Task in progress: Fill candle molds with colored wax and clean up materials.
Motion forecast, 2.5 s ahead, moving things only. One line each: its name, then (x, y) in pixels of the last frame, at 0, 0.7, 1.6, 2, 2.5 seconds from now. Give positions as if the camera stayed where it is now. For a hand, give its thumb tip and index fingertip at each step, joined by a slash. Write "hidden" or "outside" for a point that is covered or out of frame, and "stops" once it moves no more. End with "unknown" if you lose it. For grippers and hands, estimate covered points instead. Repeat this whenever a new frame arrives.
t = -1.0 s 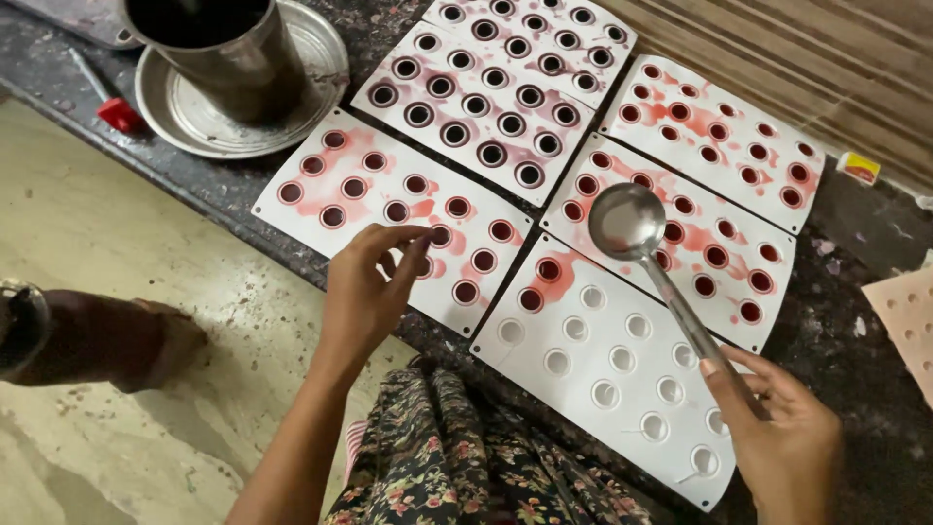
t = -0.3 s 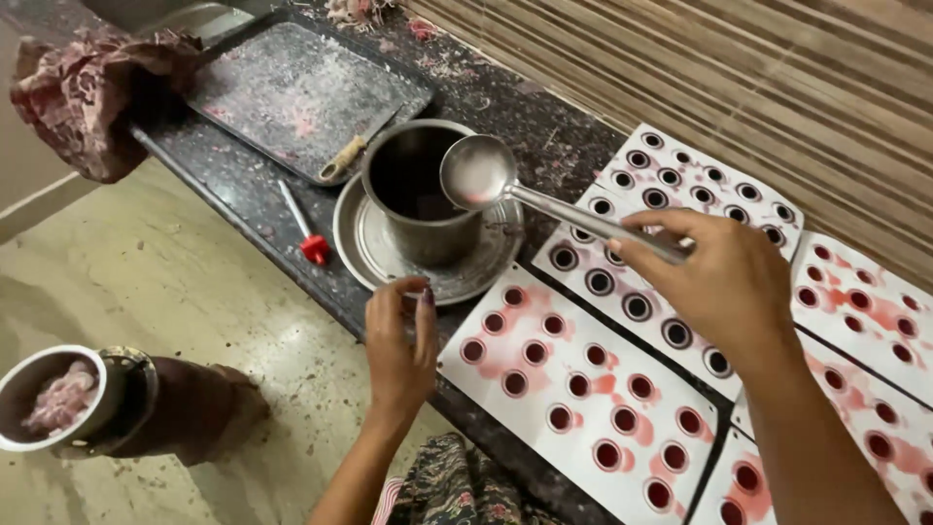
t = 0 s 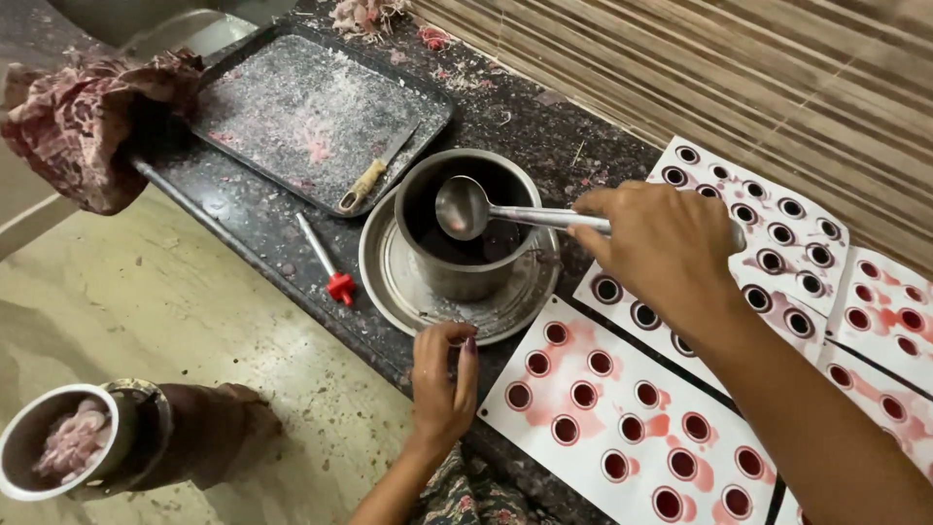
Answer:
steel ladle: (547, 219) (545, 225) outside outside outside
left hand: (468, 342)/(467, 330) (476, 347)/(475, 337) outside outside outside
right hand: (575, 236)/(585, 213) (613, 254)/(610, 239) outside outside outside

